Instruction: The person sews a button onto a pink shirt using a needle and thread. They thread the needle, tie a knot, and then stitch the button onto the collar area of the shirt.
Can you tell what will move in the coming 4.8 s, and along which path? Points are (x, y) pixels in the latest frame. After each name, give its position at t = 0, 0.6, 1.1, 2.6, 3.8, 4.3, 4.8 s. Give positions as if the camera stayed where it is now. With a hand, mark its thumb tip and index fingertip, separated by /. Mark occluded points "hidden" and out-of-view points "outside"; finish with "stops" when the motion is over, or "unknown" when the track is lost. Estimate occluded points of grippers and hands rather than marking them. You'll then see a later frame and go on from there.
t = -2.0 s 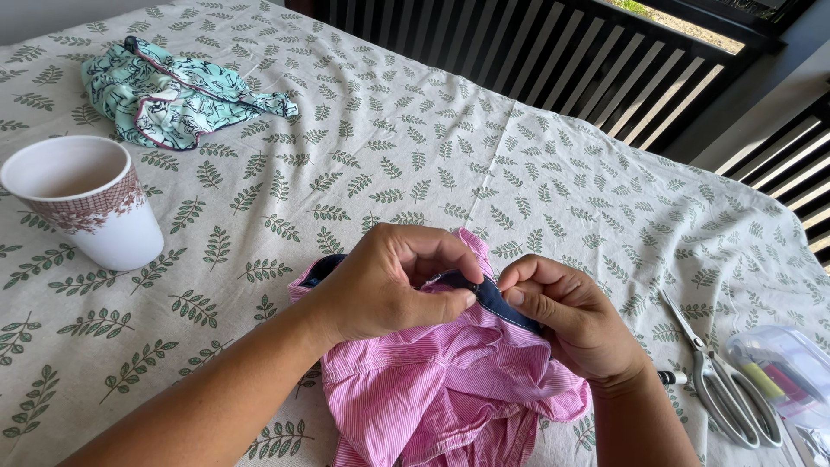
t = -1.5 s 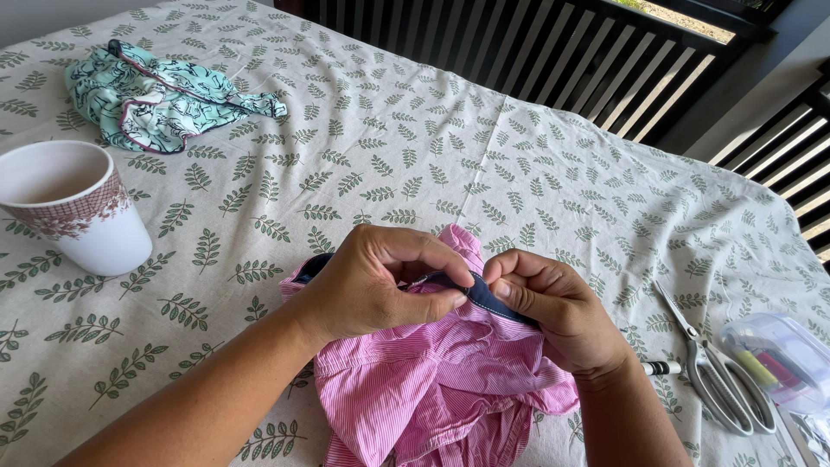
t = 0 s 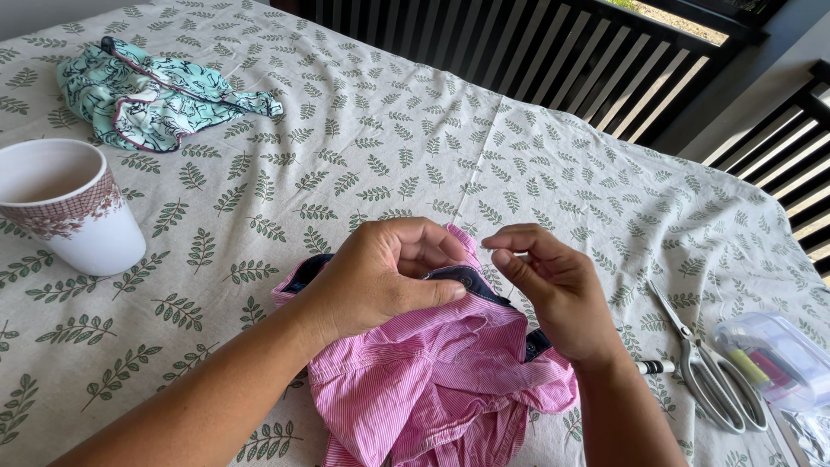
pink striped shirt with navy collar: (434, 366) (427, 362) (419, 363) (408, 366) (424, 360) (415, 364) (415, 364)
sewing needle with dark thread: (488, 252) (462, 273) hidden hidden (498, 275) (461, 271) (460, 270)
left hand: (459, 292)/(462, 259) (449, 275)/(447, 252) (453, 286)/(465, 268) (451, 284)/(453, 270) (445, 270)/(450, 250) (446, 271)/(456, 251) (450, 279)/(456, 262)
right hand: (494, 266)/(484, 256) (470, 295)/(468, 274) (464, 290)/(472, 278) (463, 280)/(455, 268) (520, 292)/(510, 273) (472, 300)/(461, 266) (478, 303)/(461, 263)

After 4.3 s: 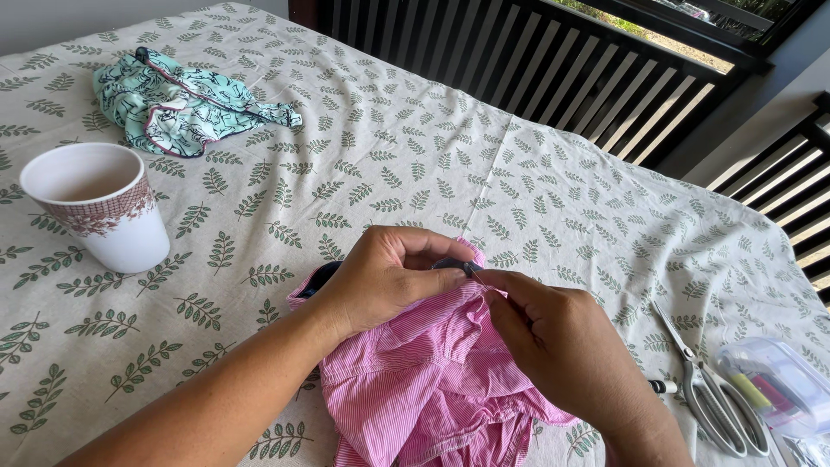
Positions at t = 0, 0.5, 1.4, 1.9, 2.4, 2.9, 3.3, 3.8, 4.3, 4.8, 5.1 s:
left hand: (460, 277)/(470, 259) (464, 285)/(470, 269) (458, 275)/(471, 257) (457, 271)/(467, 252) (466, 280)/(470, 246) (474, 289)/(470, 236) (462, 273)/(446, 224) (470, 280)/(453, 231) (455, 270)/(445, 218) (464, 290)/(473, 244) (465, 300)/(478, 253)
right hand: (485, 306)/(474, 273) (491, 309)/(475, 270) (493, 309)/(477, 267) (488, 305)/(474, 265) (485, 307)/(472, 275) (477, 294)/(485, 296) (478, 288)/(491, 284) (479, 287)/(486, 284) (483, 291)/(489, 281) (512, 265)/(487, 288) (526, 268)/(504, 282)

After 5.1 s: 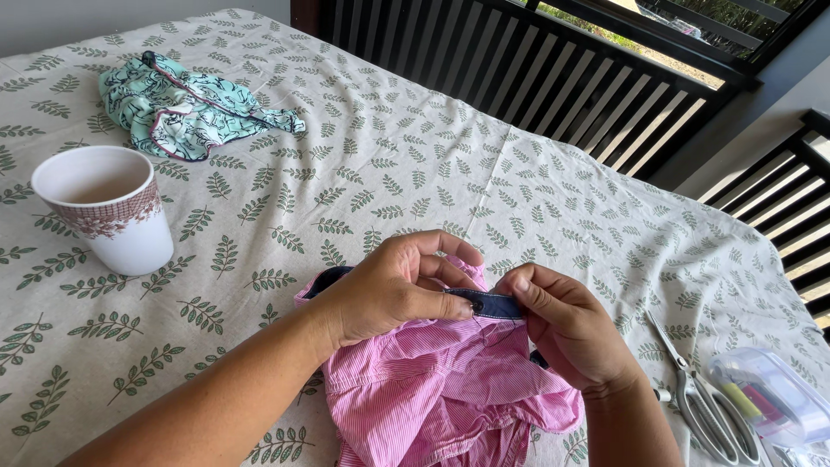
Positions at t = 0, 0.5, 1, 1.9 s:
left hand: (465, 310)/(478, 264) (463, 323)/(487, 274) (465, 324)/(485, 286) (475, 333)/(487, 299)
right hand: (525, 280)/(503, 293) (515, 296)/(493, 301) (504, 318)/(490, 314) (609, 248)/(598, 251)

